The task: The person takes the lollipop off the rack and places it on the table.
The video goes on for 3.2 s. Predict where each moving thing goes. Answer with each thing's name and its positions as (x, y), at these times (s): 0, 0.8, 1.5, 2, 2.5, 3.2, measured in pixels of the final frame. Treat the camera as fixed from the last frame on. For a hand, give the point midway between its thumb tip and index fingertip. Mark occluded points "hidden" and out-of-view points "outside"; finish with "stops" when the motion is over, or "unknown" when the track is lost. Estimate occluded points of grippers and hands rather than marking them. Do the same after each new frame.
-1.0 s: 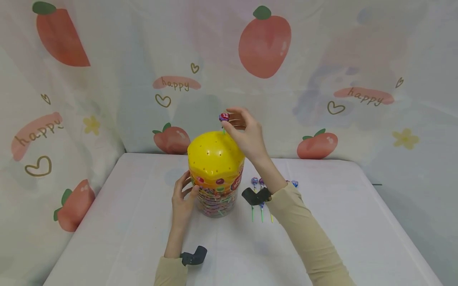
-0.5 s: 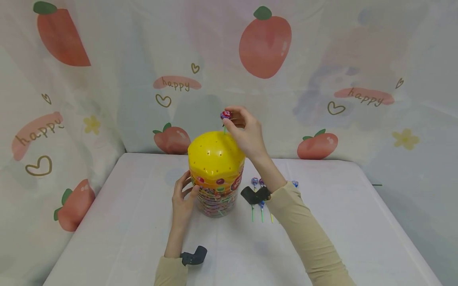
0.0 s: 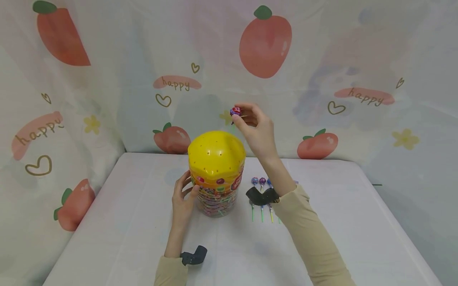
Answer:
purple lollipop with green stick: (235, 113) (265, 141) (287, 170) (296, 185) (299, 197) (298, 205)
right hand: (242, 112) (273, 140) (294, 168) (302, 181) (306, 194) (307, 203)

